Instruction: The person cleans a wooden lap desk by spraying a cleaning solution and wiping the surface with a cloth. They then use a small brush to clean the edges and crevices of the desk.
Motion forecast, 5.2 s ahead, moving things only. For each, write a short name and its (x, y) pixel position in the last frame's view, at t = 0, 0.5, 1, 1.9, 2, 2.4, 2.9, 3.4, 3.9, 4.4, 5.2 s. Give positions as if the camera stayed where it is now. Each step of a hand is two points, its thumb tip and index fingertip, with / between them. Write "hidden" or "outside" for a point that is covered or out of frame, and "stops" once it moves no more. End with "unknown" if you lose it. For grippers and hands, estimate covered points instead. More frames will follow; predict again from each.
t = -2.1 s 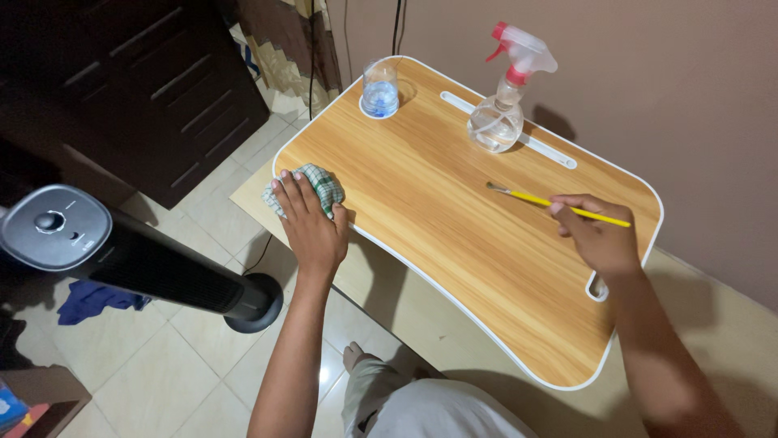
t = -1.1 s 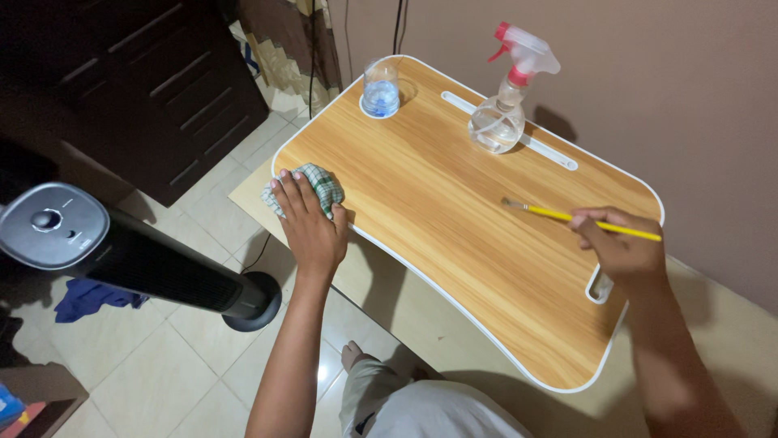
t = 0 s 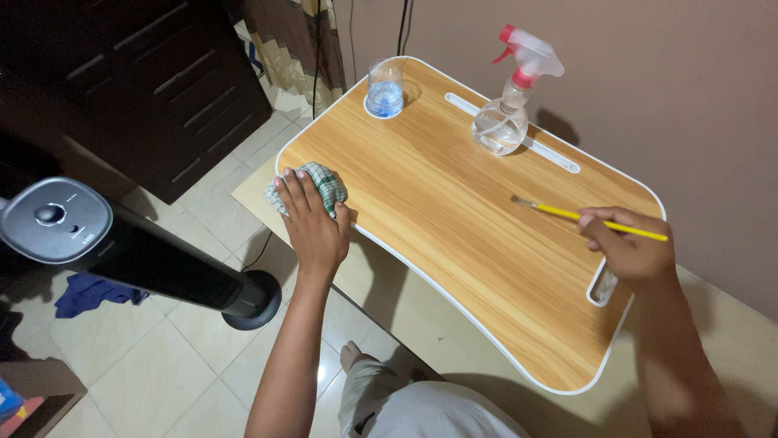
yellow paintbrush: (590, 219) (574, 224) (573, 221) (563, 228) (551, 235) (572, 236) (571, 251) (549, 276) (531, 280) (517, 287) (537, 257)
right hand: (584, 221)/(584, 216) (572, 225)/(567, 218) (572, 226)/(568, 218) (563, 234)/(559, 225) (554, 241)/(546, 231) (569, 242)/(564, 232) (569, 254)/(564, 246) (547, 278)/(543, 273) (530, 283)/(525, 277) (514, 293)/(509, 285) (534, 264)/(529, 253)

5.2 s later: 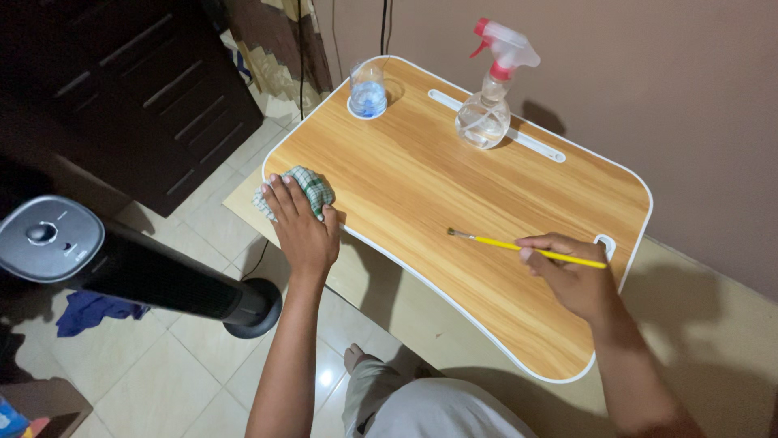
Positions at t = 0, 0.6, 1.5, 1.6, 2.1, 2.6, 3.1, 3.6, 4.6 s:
yellow paintbrush: (526, 249) (531, 235) (548, 244) (554, 231) (556, 234) (553, 230) (547, 225) (536, 211) (540, 187)
right hand: (524, 257)/(519, 246) (530, 241)/(525, 231) (547, 248)/(541, 241) (550, 232)/(544, 225) (556, 235)/(549, 230) (555, 232)/(548, 228) (548, 225)/(541, 221) (536, 211)/(531, 209) (540, 189)/(533, 184)

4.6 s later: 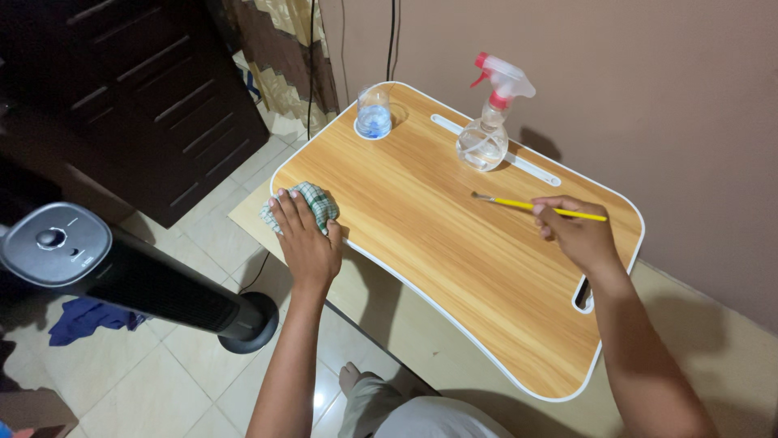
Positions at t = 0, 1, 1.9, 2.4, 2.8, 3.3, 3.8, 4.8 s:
yellow paintbrush: (539, 208) (577, 200) (420, 73) (390, 87) (441, 53) (512, 250) (491, 306) (474, 289)
right hand: (538, 210)/(532, 205) (576, 198)/(570, 195) (413, 78)/(414, 74) (385, 86)/(390, 86) (428, 50)/(437, 50) (513, 253)/(510, 251) (480, 305)/(483, 299) (460, 289)/(460, 285)

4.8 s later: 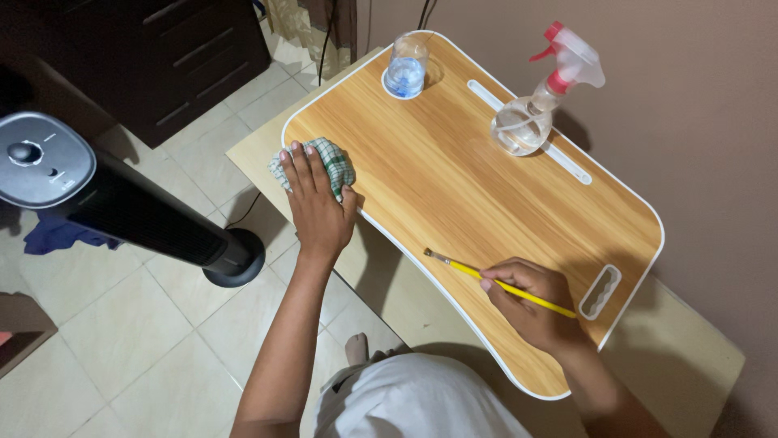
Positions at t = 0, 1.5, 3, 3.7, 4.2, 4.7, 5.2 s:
yellow paintbrush: (501, 285) (559, 287) (559, 238) (546, 214) (555, 205) (577, 205) (599, 207)
right hand: (487, 283)/(486, 278) (545, 283)/(544, 282) (544, 236)/(540, 231) (532, 216)/(531, 211) (542, 206)/(539, 201) (563, 206)/(560, 204) (582, 207)/(580, 207)

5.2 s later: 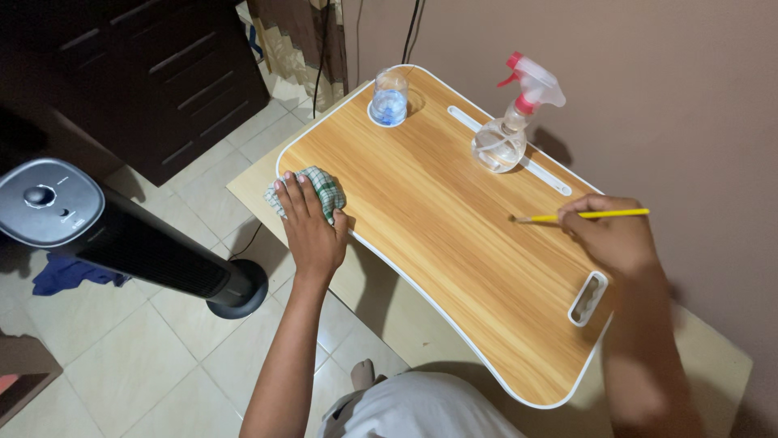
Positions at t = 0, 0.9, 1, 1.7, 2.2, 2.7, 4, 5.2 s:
yellow paintbrush: (580, 215) (567, 192) (585, 198) (599, 191) (599, 192) (580, 187) (571, 190) (531, 225)
green and white checked cloth: (308, 193) (308, 193) (308, 194) (306, 193) (305, 193) (376, 199) (378, 211) (378, 211)
clear spray bottle with red trigger: (513, 122) (513, 122) (513, 122) (513, 122) (513, 122) (513, 122) (258, 173) (311, 242)
left hand: (337, 212)/(300, 178) (338, 210)/(301, 177) (338, 210)/(300, 178) (337, 211)/(299, 178) (334, 209)/(306, 178) (406, 221)/(403, 190) (309, 192)/(285, 160) (325, 250)/(304, 228)
right hand: (564, 216)/(562, 216) (554, 192)/(551, 192) (574, 200)/(572, 200) (587, 191)/(586, 193) (588, 195)/(587, 196) (568, 185)/(564, 184) (557, 187)/(557, 185) (519, 227)/(518, 221)

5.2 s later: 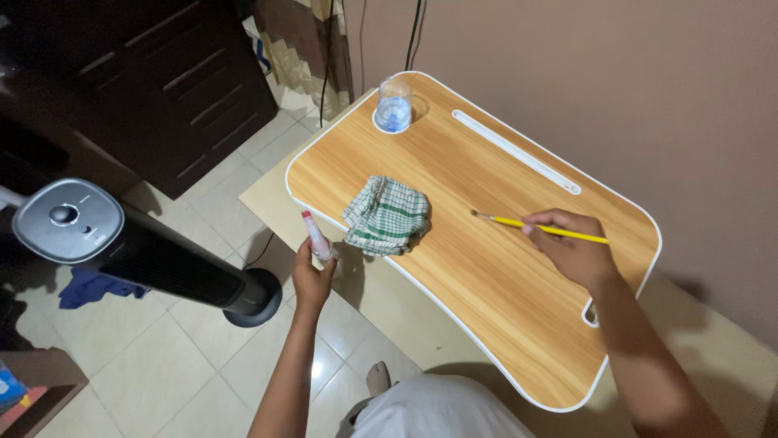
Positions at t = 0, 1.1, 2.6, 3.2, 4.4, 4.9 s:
yellow paintbrush: (540, 227) (508, 269) (523, 223) (557, 186) (416, 57) (453, 59)
left hand: (335, 257)/(314, 236) (402, 236)/(397, 207) (396, 234)/(393, 207) stops
right hand: (528, 230)/(527, 224) (493, 271)/(493, 264) (514, 223)/(510, 224) (538, 186)/(539, 179) (404, 63)/(414, 70) (444, 56)/(444, 63)

